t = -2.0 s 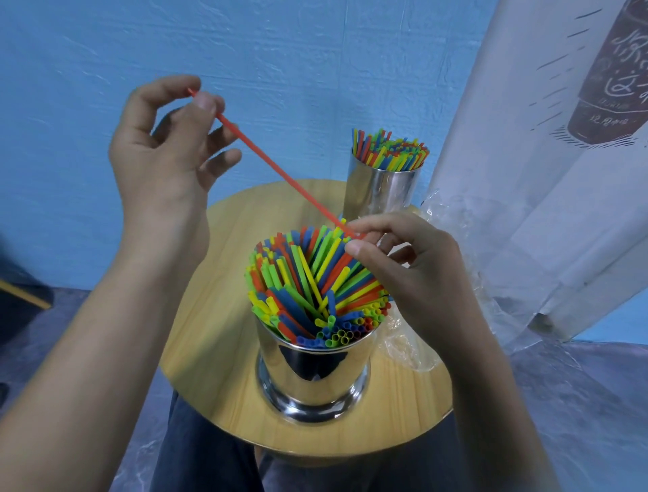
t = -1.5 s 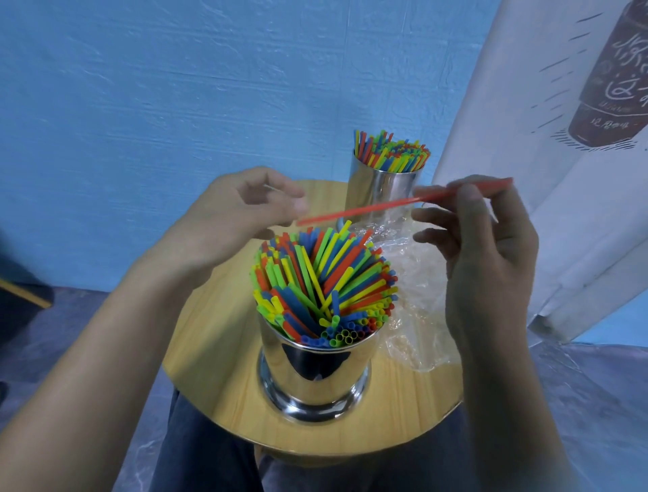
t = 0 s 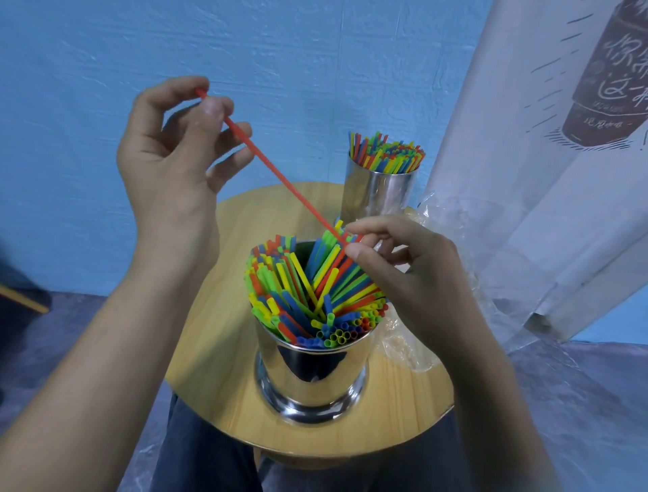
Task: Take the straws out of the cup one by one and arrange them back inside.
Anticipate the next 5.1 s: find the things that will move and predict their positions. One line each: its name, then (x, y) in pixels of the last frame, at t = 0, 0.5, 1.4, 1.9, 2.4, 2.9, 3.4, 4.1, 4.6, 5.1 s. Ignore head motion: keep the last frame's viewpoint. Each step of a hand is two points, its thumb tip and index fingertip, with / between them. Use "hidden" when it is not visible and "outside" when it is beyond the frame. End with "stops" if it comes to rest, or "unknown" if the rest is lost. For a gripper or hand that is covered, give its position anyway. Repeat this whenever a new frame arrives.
red straw: (273, 169) (382, 200) hidden hidden hidden hidden hidden hidden hidden hidden
blue straw: hidden hidden (307, 253) (287, 191) (302, 190) (411, 212) (356, 254) hidden hidden hidden
blue straw: hidden hidden hidden hidden hidden hidden hidden (281, 195) (346, 196) (406, 227)
left hand: (214, 105)/(206, 94) (296, 208)/(289, 213) (325, 226)/(319, 223) (254, 123)/(255, 107) (235, 147)/(231, 148) (302, 224)/(311, 236) (304, 244)/(302, 245) (236, 116)/(244, 107) (251, 169)/(255, 174) (298, 244)/(302, 244)
right hand: (355, 244)/(345, 235) (445, 195)/(429, 197) (371, 232)/(355, 235) (357, 241)/(346, 230) (369, 227)/(359, 223) (467, 176)/(444, 189) (359, 227)/(369, 215) (356, 237)/(344, 239) (396, 211)/(384, 205) (425, 203)/(411, 216)

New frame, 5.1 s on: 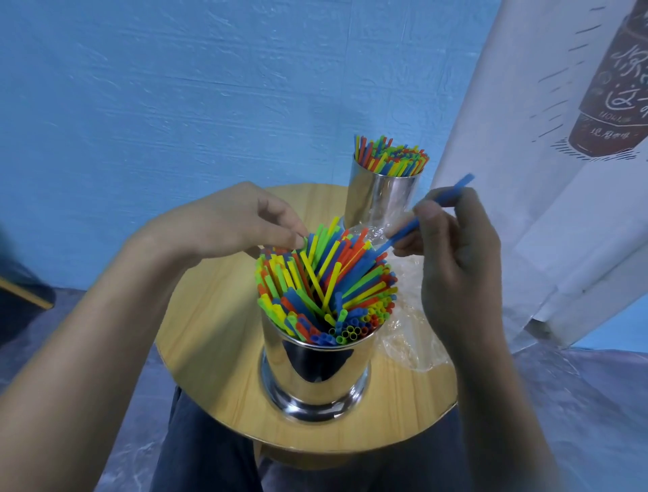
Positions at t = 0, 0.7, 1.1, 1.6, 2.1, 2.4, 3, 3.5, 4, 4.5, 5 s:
green straw: hidden hidden (307, 217) (322, 176) (444, 223) (364, 251) hidden hidden hidden hidden hidden
red straw: hidden hidden hidden hidden hidden hidden hidden (327, 254) (324, 228) (309, 164) (442, 217)
left hand: (304, 243)/(307, 243) (314, 219)/(311, 225) (308, 172)/(314, 169) (253, 128)/(257, 127) (329, 243)/(338, 233) (323, 247)/(323, 244) (335, 239)/(331, 239) (336, 228)/(340, 226) (340, 195)/(346, 182) (240, 116)/(231, 105) (341, 238)/(347, 220)
right hand: (429, 204)/(415, 216) (388, 227)/(367, 229) (371, 237)/(356, 237) (384, 224)/(374, 215) (497, 189)/(476, 200) (362, 233)/(377, 217) (357, 240)/(353, 238) (361, 238)/(345, 233) (363, 239)/(348, 235) (371, 234)/(363, 224) (490, 194)/(467, 203)

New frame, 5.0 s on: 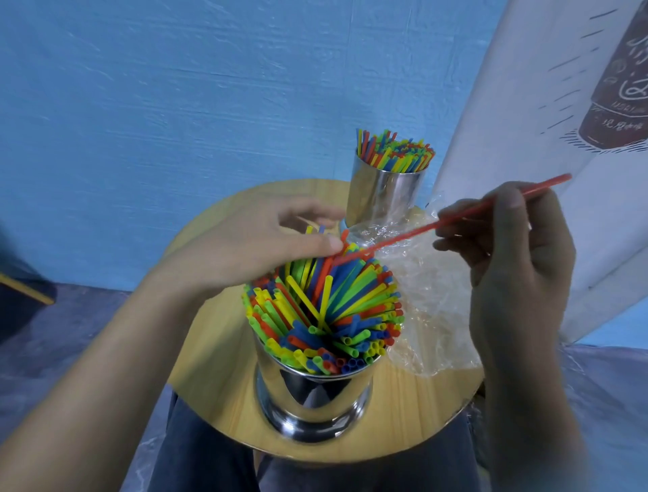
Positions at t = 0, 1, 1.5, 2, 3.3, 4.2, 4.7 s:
blue straw: hidden (292, 163) (414, 202) (418, 236) hidden hidden hidden
blue straw: hidden hidden hidden hidden hidden (317, 200) (329, 183)
left hand: (342, 242)/(348, 221) (203, 90)/(203, 93) (314, 209)/(317, 209) (341, 265)/(336, 265) (354, 254)/(349, 255) (311, 146)/(320, 127) (251, 141)/(246, 136)
right hand: (503, 195)/(478, 205) (372, 246)/(364, 229) (476, 199)/(474, 198) (449, 206)/(435, 206) (375, 246)/(355, 247) (380, 244)/(360, 244) (395, 224)/(383, 221)

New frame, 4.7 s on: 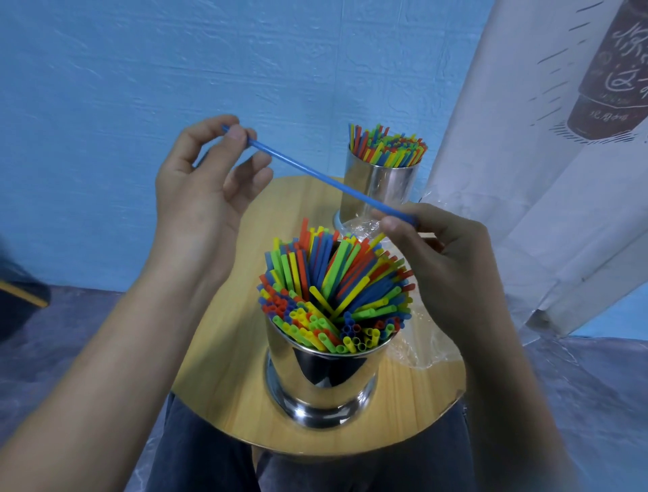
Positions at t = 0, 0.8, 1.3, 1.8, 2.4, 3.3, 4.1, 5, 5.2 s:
blue straw: (320, 177) (414, 229) hidden hidden hidden hidden hidden hidden hidden
blue straw: hidden hidden hidden (328, 254) (292, 198) (427, 229) hidden hidden hidden
red straw: hidden hidden hidden hidden hidden hidden (318, 253) (278, 160) (298, 168)
left hand: (241, 136)/(236, 131) (336, 248)/(341, 236) (338, 238)/(335, 231) (346, 222)/(357, 209) (265, 134)/(272, 123) (331, 252)/(332, 238) (330, 230)/(340, 216) (224, 94)/(212, 83) (231, 117)/(215, 113)
right hand: (387, 217)/(375, 214) (449, 200)/(431, 207) (389, 222)/(382, 215) (376, 238)/(360, 234) (378, 229)/(362, 237) (494, 186)/(476, 197) (376, 233)/(364, 238) (374, 239)/(358, 234) (382, 229)/(370, 231)

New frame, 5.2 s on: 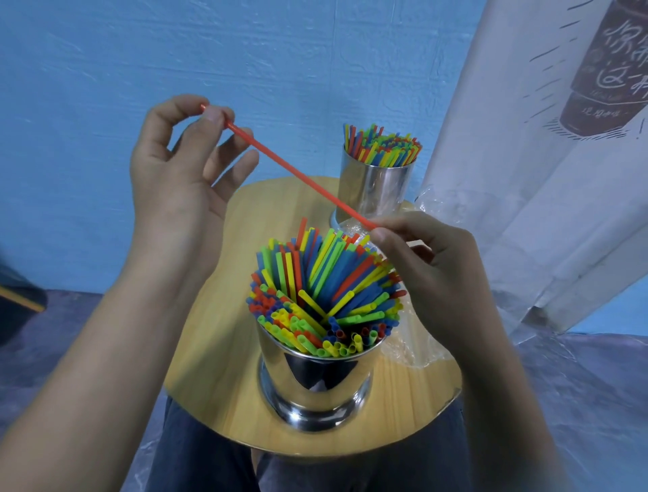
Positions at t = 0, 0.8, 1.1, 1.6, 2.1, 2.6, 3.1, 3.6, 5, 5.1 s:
red straw: (292, 169) (396, 246) (358, 263) hidden hidden hidden hidden hidden hidden hidden
yellow straw: hidden hidden hidden hidden (327, 257) (291, 186) (319, 173) (417, 239) hidden hidden
left hand: (223, 119)/(207, 115) (346, 251)/(339, 243) (341, 249)/(333, 242) (344, 239)/(346, 240) (353, 228)/(353, 228) (276, 131)/(280, 120) (248, 134)/(246, 143) (324, 244)/(330, 246) (305, 139)/(310, 135) (295, 127)/(299, 122)
right hand: (376, 229)/(365, 231) (436, 204)/(421, 201) (364, 231)/(382, 217) (369, 233)/(363, 238) (370, 236)/(358, 242) (373, 239)/(352, 234) (401, 216)/(389, 215) (480, 194)/(462, 202) (371, 240)/(358, 244) (370, 241)/(358, 246)

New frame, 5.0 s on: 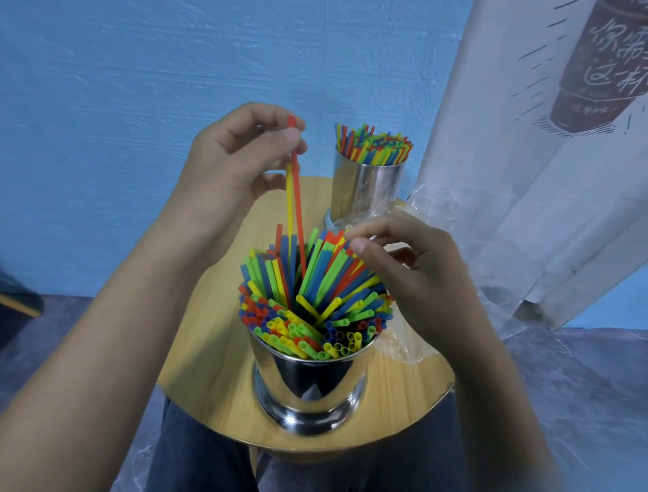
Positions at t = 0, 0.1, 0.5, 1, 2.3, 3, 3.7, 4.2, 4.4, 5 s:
red straw: (298, 198) (295, 189) (283, 172) (407, 193) hidden hidden hidden hidden hidden hidden
yellow straw: (290, 208) (292, 210) (308, 242) (308, 242) (310, 260) (315, 180) (434, 218) (359, 247) (342, 269) hidden
left hand: (294, 138)/(299, 134) (284, 127)/(288, 121) (230, 112)/(224, 113) (307, 202)/(305, 202) (329, 230)/(332, 234) (244, 134)/(248, 141) (339, 254)/(338, 244) (328, 242)/(328, 239) (330, 237)/(328, 240) (336, 247)/(330, 246)
right hand: (360, 236)/(348, 240) (360, 237)/(348, 242) (356, 235)/(339, 228) (479, 182)/(457, 187) (355, 235)/(344, 241) (380, 214)/(371, 202) (478, 183)/(453, 200) (367, 220)/(368, 202) (369, 220)/(347, 225) (362, 236)/(350, 236)

